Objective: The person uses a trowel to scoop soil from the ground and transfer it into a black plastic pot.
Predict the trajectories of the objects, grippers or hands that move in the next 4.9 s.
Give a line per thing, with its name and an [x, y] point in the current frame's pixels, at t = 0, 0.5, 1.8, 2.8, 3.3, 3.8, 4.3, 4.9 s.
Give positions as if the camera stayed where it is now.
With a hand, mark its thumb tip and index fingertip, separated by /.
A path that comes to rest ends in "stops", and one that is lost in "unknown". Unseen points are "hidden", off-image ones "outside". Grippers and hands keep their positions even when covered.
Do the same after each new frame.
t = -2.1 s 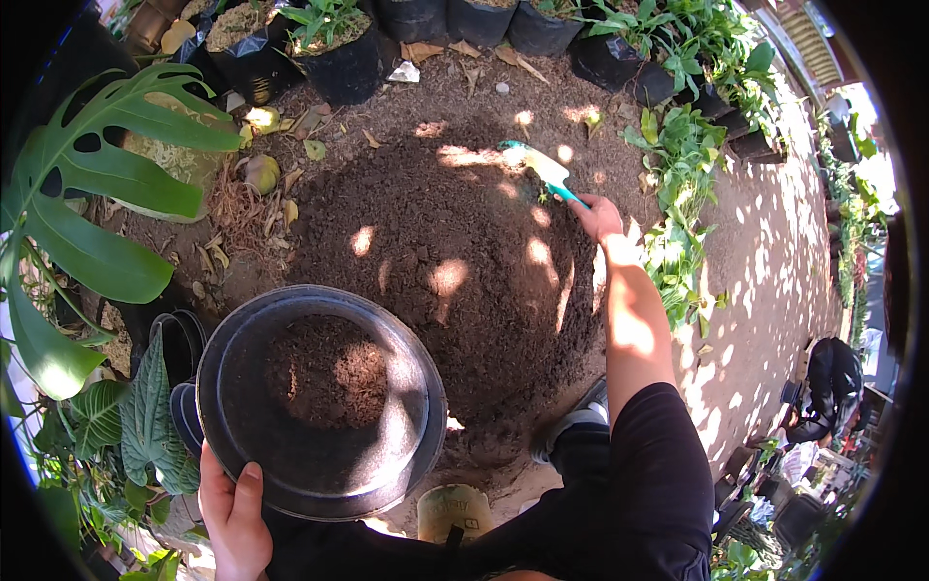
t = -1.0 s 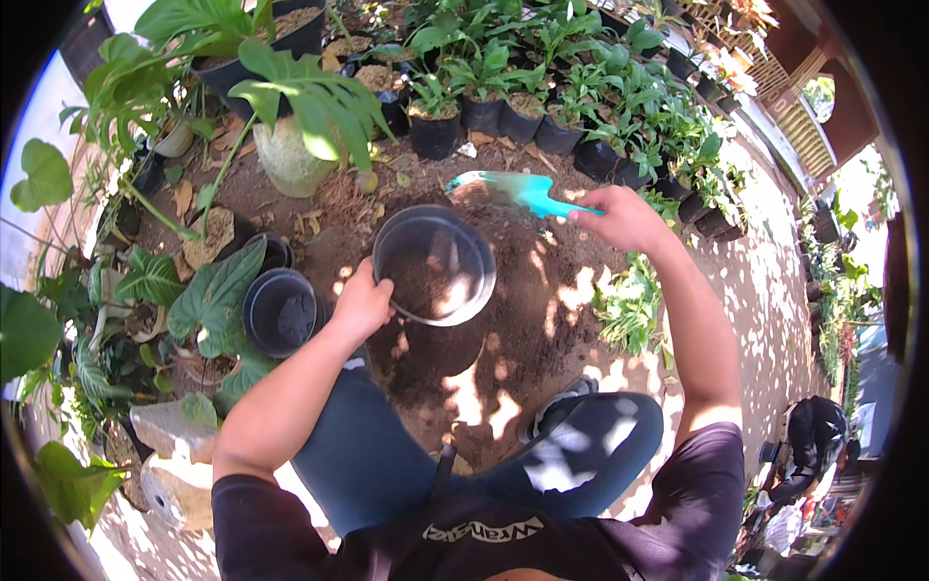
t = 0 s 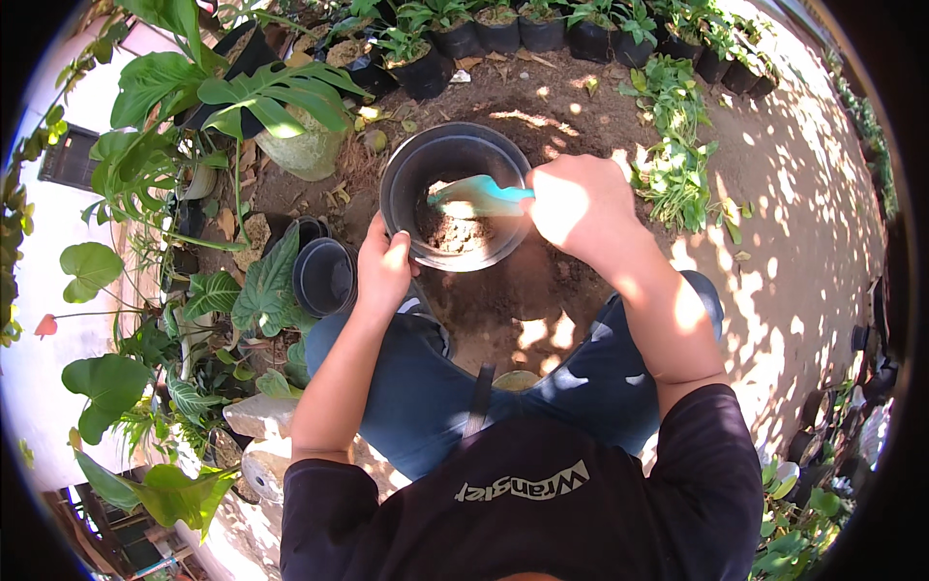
black plastic pot: [453, 199] [472, 207] [464, 208] [464, 222] [467, 221] [471, 234] [466, 223] [466, 226]
teal garden trowel: [493, 195] [507, 176] [490, 201] [492, 224] [497, 211] [489, 234] [493, 221] [496, 225]
left hand: [402, 231]/[407, 210] [424, 236]/[427, 214] [422, 242]/[410, 218] [417, 247]/[406, 215] stops
right hand: [554, 200]/[558, 204] [561, 189]/[575, 183] [533, 211]/[542, 212] [537, 226]/[541, 231] [542, 219]/[545, 223] [538, 223]/[543, 227] [534, 218]/[540, 221] [543, 219]/[551, 221]

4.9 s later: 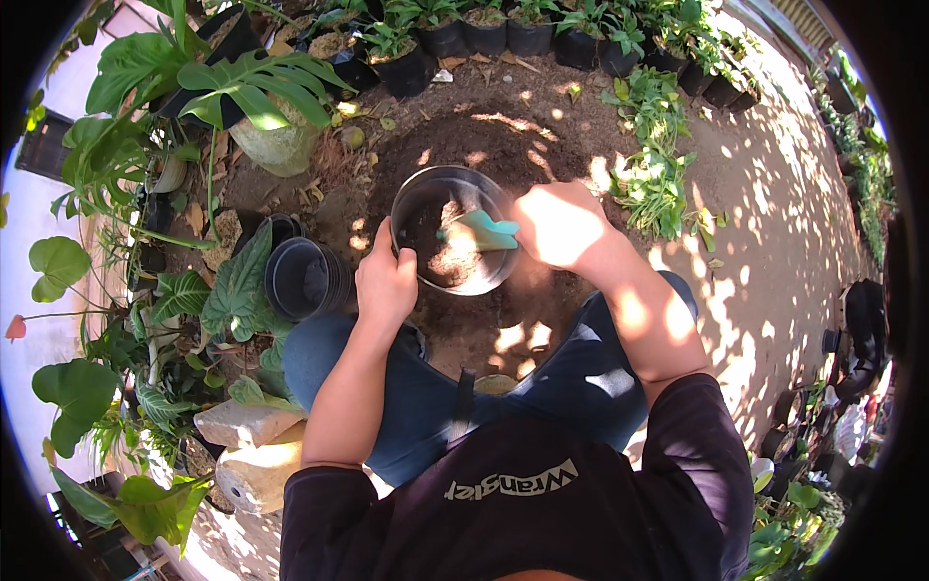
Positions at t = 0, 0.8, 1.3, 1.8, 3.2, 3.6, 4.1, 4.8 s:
black plastic pot: [453, 231] [457, 231] [443, 219] [448, 218] [447, 215] [405, 185] [395, 201] [416, 188]
teal garden trowel: [488, 232] [482, 199] [470, 204] [487, 191] [506, 200] [547, 129] [631, 194] [629, 253]
left hand: [405, 250]/[387, 218] [403, 252]/[381, 215] [393, 247]/[371, 207] [389, 245]/[367, 206] [399, 238]/[377, 202] [369, 231]/[370, 221] [371, 247]/[372, 245] [385, 223]/[389, 224]
right hand: [536, 227]/[543, 229] [535, 212]/[541, 213] [523, 210]/[529, 215] [530, 208]/[536, 212] [545, 219]/[550, 222] [611, 153]/[614, 143] [643, 219]/[640, 235] [630, 278]/[631, 280]

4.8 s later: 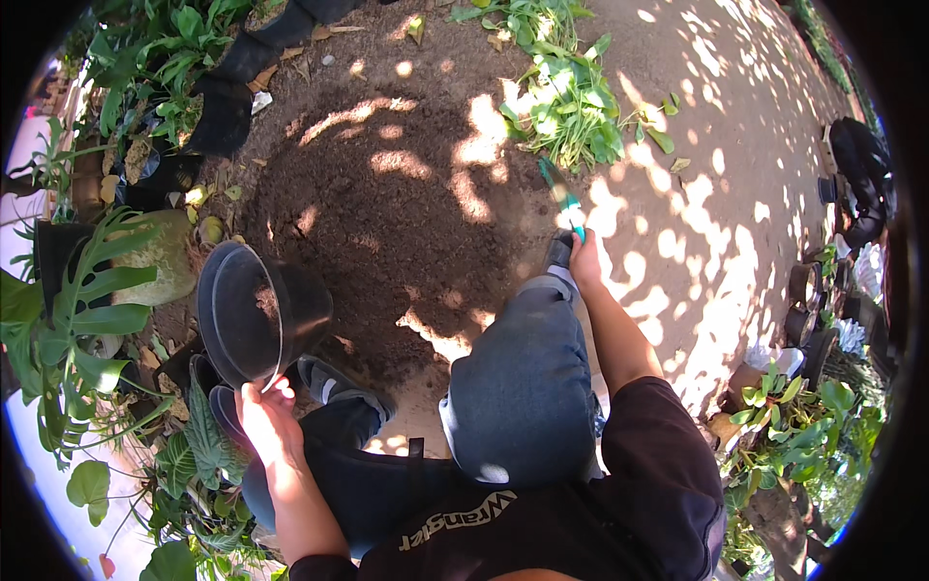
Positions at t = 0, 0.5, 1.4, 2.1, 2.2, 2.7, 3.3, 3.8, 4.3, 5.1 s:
black plastic pot: [261, 315] [260, 324] [261, 326] [259, 326] [257, 324] [256, 330] [216, 375] [241, 363] [268, 299] [255, 318]
teal garden trowel: [565, 200] [539, 204] [505, 223] [465, 209] [451, 201] [287, 223] [174, 281] [218, 246] [287, 187] [530, 65]
left hand: [253, 381]/[259, 374] [259, 385]/[258, 383] [256, 389]/[258, 387] [261, 390]/[260, 382] [262, 388]/[260, 378] [264, 389]/[251, 367] [242, 420]/[222, 398] [251, 399]/[216, 376] [262, 350]/[260, 331] [256, 372]/[260, 360]
right hand: [575, 233]/[579, 232] [549, 239]/[557, 241] [502, 262]/[514, 260] [481, 242]/[490, 244] [473, 233]/[483, 235] [353, 266]/[379, 265] [260, 339]/[257, 311] [303, 312]/[317, 302] [346, 254]/[369, 250] [529, 84]/[519, 96]

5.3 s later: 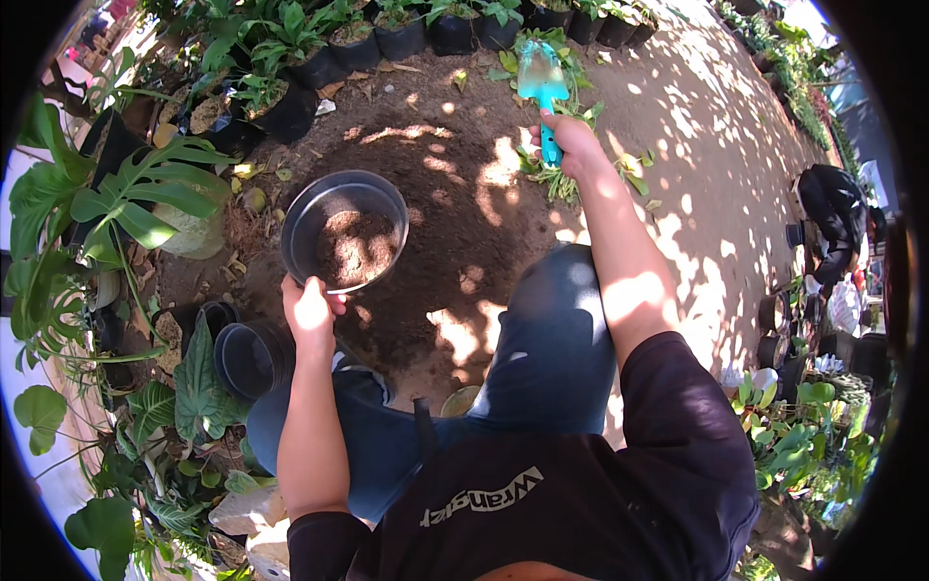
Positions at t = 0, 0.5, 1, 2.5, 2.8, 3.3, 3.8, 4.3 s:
black plastic pot: [345, 232] [351, 242] [339, 245] [311, 244] [334, 237] [407, 235] [392, 240] [276, 228]
teal garden trowel: [543, 90] [530, 147] [520, 192] [330, 111] [448, 170] [470, 108] [529, 85] [497, 89]
left hand: [313, 278]/[315, 271] [316, 285]/[319, 276] [311, 282]/[305, 270] [298, 290]/[281, 281] [318, 280]/[304, 270] [367, 271]/[356, 245] [357, 280]/[356, 264] [257, 286]/[250, 269]
right hand: [544, 110]/[537, 120] [541, 171]/[552, 170] [526, 214]/[533, 218] [401, 155]/[419, 149] [462, 188]/[458, 204] [480, 138]/[472, 152] [537, 111]/[527, 121] [509, 119]/[502, 131]

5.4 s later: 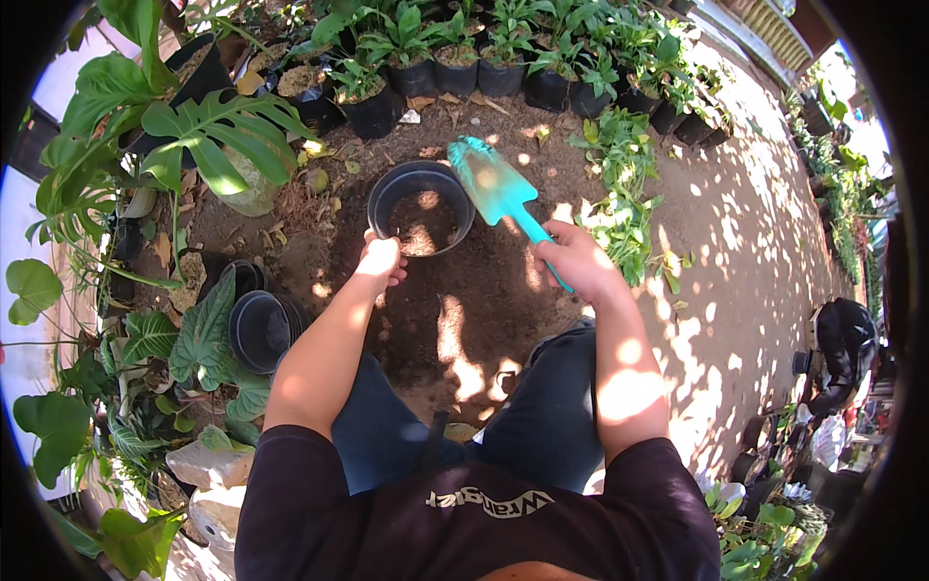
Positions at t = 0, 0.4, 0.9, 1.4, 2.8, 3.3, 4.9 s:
black plastic pot: [421, 209] [425, 209] [431, 218] [426, 211] [500, 292] [495, 299] [482, 274]
teal garden trowel: [505, 199] [463, 230] [457, 239] [433, 236] [518, 316] [514, 325] [577, 258]
left hand: [393, 241]/[393, 243] [391, 231]/[383, 227] [399, 242]/[390, 231] [389, 239]/[390, 230] [451, 301]/[457, 287] [444, 309]/[452, 293] [429, 286]/[436, 277]
right hand: [536, 247]/[536, 250] [501, 266]/[508, 272] [491, 259]/[493, 267] [461, 264]/[466, 265] [552, 335]/[551, 324] [547, 348]/[544, 333] [614, 298]/[606, 292]

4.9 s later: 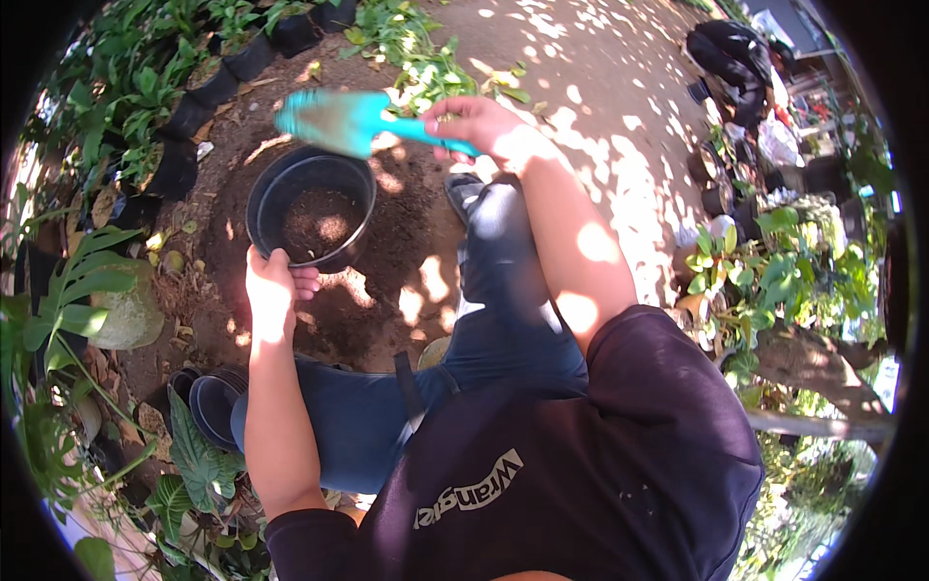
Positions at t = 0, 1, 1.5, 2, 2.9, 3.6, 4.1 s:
black plastic pot: [312, 208] [205, 255] [223, 265] [215, 260] [215, 260] [208, 281] [185, 324]
teal garden trowel: [366, 125] [404, 238] [472, 297] [415, 306] [417, 306] [402, 285] [398, 272]
left hand: [278, 253]/[281, 242] [182, 304]/[195, 302] [184, 301]/[194, 303] [187, 300]/[190, 302] [183, 309]/[183, 307] [182, 336]/[188, 336] [180, 386]/[183, 378]
right hand: [424, 127]/[419, 130] [438, 231]/[449, 230] [473, 279]/[481, 267] [429, 291]/[448, 283] [432, 289]/[452, 284] [415, 267]/[430, 256] [404, 258]/[419, 243]

